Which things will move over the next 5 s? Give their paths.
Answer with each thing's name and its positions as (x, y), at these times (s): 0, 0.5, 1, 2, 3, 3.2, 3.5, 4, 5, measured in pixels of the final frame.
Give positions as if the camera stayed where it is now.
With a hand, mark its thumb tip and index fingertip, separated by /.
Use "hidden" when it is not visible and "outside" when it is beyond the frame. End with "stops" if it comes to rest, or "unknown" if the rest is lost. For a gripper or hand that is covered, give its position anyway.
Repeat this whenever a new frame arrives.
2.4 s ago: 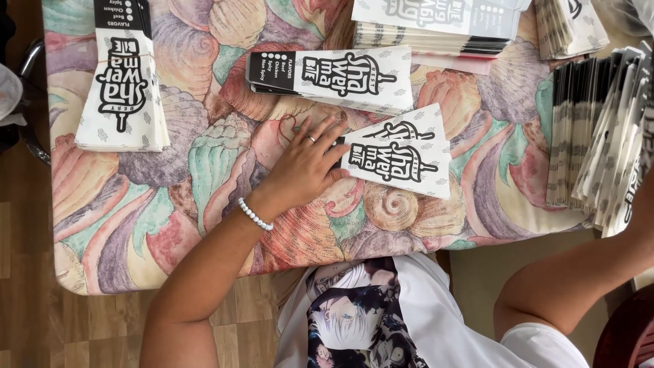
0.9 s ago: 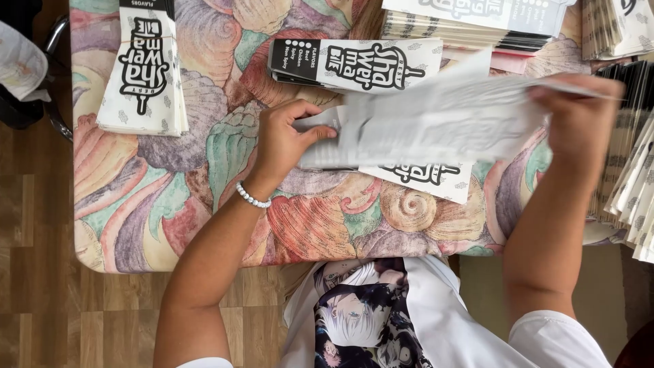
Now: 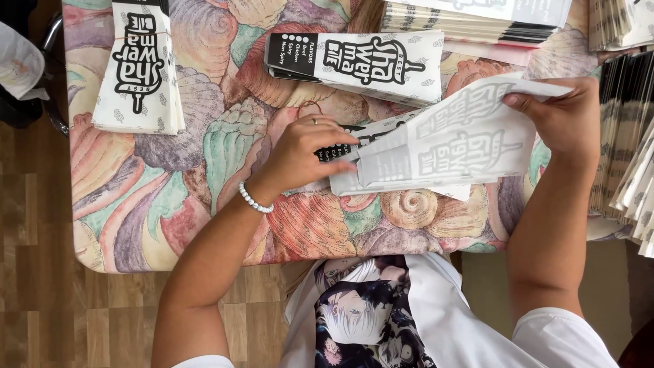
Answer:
small stack of folded shawarma wrappers: (439, 190) (439, 190) (439, 190) (400, 144) (400, 142) (403, 141) (401, 142) stops
nested shawarma paper wrappers: (450, 143) (455, 104) (451, 103) hidden hidden hidden hidden hidden hidden
left hand: (352, 165)/(353, 144) (341, 175)/(347, 159) (344, 174)/(351, 161) (357, 170)/(359, 143) (351, 168)/(353, 151) (351, 168)/(352, 150) (360, 178)/(351, 152) (354, 169)/(349, 157) (334, 176)/(333, 114)
right hand: (505, 98)/(515, 86) (536, 84)/(550, 72) (530, 93)/(536, 91) (417, 171)/(396, 122) (433, 165)/(417, 124) (458, 167)/(453, 126) (415, 180)/(410, 161) (402, 173)/(392, 125) (454, 182)/(496, 116)

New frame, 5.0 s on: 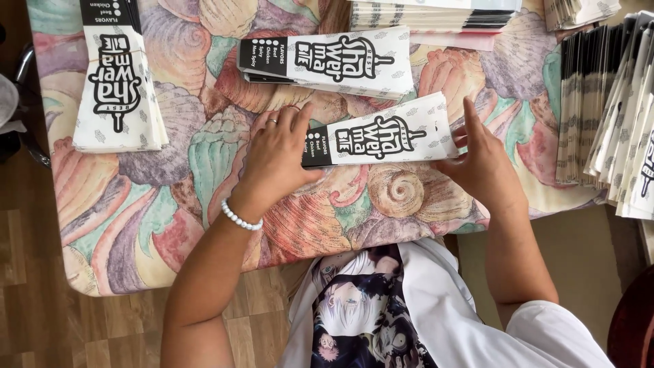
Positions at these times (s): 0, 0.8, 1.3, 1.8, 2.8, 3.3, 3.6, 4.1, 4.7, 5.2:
nested shawarma paper wrappers: hidden hidden hidden outside outside outside outside (400, 118) (396, 118) (391, 127)
left hand: (320, 173)/(311, 112) (317, 174)/(317, 135) (370, 162)/(373, 123) (365, 161)/(368, 132) (336, 156)/(375, 152) (349, 159)/(365, 161) (351, 150)/(365, 145) (343, 160)/(335, 101) (323, 130)/(320, 118) (319, 129)/(306, 117)
right hand: (435, 167)/(467, 99) (363, 162)/(352, 130) (366, 158)/(354, 127) (639, 136)/outside (632, 155)/outside outside outside (442, 127)/(435, 116) (459, 108)/(460, 38) (456, 93)/(467, 82)

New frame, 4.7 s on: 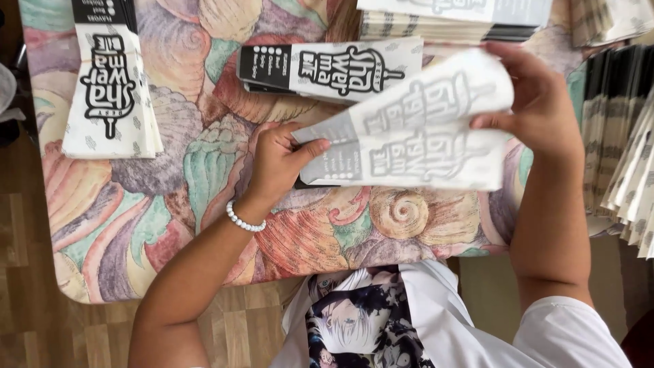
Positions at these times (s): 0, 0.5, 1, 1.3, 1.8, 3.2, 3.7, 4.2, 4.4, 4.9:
small stack of folded shawarma wrappers: (389, 174) (389, 174) (389, 174) (389, 174) (389, 174) (374, 158) stops
nested shawarma paper wrappers: (409, 135) (403, 143) (512, 87) (438, 135) (495, 73) hidden hidden hidden hidden hidden
left hand: (330, 144)/(326, 129) (325, 143)/(312, 129) (320, 166)/(327, 164) (324, 175)/(308, 99) (317, 164)/(329, 167) (347, 202)/(341, 161) (357, 199)/(377, 161) (352, 182)/(368, 155) stops
right hand: (478, 128)/(485, 51) (474, 108)/(487, 96) (602, 72)/(598, 65) (515, 101)/(524, 75) (579, 64)/(593, 26) (641, 179)/(651, 182) (652, 175)/outside outside (434, 188)/(428, 191) (382, 193)/(378, 191)

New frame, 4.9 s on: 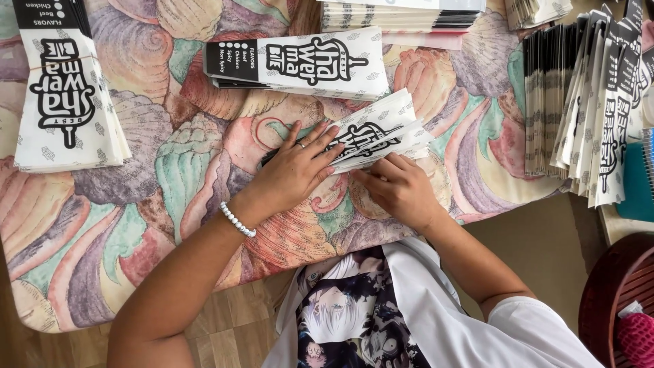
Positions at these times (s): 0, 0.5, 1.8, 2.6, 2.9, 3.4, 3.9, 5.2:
small stack of folded shawarma wrappers: (354, 141) (354, 143) (360, 160) stops
nested shawarma paper wrappers: hidden hidden (586, 67) (373, 97) (368, 124) (437, 86) (390, 118) hidden
left hand: (335, 169)/(345, 148) (340, 180)/(358, 160) (343, 187)/(330, 114) (297, 134)/(297, 119) (287, 127)/(273, 109) (283, 133)/(292, 124) (293, 151)/(274, 98) (324, 187)/(329, 143)
right hand: (362, 177)/(357, 176) (387, 172)/(388, 169) (593, 113)/(609, 118) (419, 93)/(433, 32) (428, 92)/(432, 74) (527, 50)/(545, 48) (473, 85)/(491, 56) (554, 115)/(621, 98)

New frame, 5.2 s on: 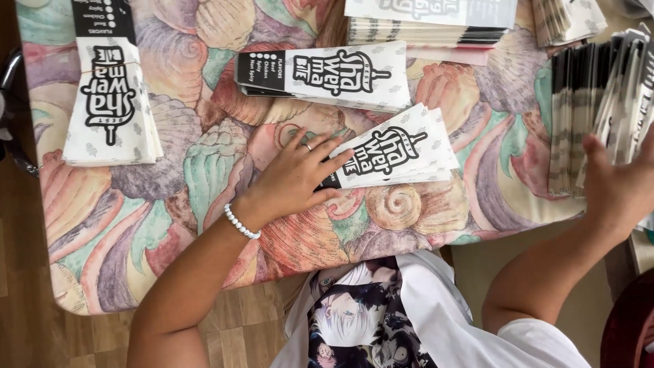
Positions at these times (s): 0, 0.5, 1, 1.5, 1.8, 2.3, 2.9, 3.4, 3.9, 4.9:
nested shawarma paper wrappers: hidden hidden (651, 123) outside (647, 147) (590, 106) (392, 131) (386, 140) (469, 112) (421, 135)
left hand: (344, 194)/(351, 151) (343, 196)/(347, 162) (348, 205)/(351, 163) (350, 206)/(346, 155) (349, 206)/(345, 156) (341, 173)/(336, 125) (324, 145)/(322, 132) (322, 141)/(307, 133) (316, 194)/(325, 166) (340, 185)/(338, 188)
right hand: (586, 134)/outside (621, 151)/(629, 148) (588, 167)/outside outside (638, 185)/outside (622, 169)/(651, 164) (479, 123)/(467, 38) (451, 103)/(464, 97) (579, 71)/(596, 39) (495, 113)/(490, 106)

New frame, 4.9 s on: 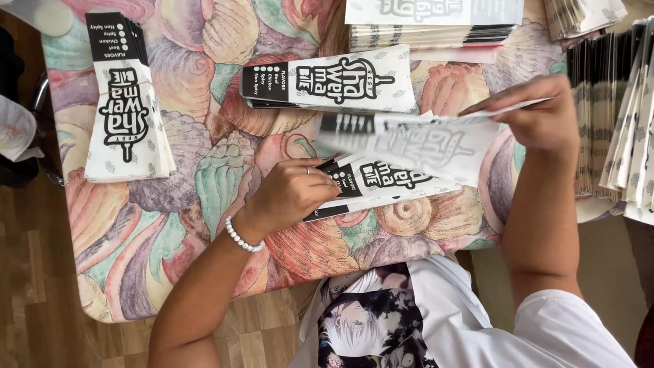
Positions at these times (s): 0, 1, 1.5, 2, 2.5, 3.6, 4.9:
small stack of folded shawarma wrappers: (380, 188) (389, 183) (387, 175) (369, 205) stops
nested shawarma paper wrappers: hidden (640, 109) outside (495, 122) (393, 143) (482, 91) (421, 152)
left hand: (339, 194)/(337, 197) (363, 225)/(359, 181) (355, 216)/(348, 183) (332, 194)/(321, 128) (320, 154)/(321, 148) (319, 163)/(321, 152) (329, 166)/(318, 156)
right hand: (493, 116)/(488, 109) (616, 164)/outside (642, 171)/outside (540, 167)/(570, 152) (464, 145)/(440, 79) (569, 56)/(579, 49) (478, 102)/(476, 78)

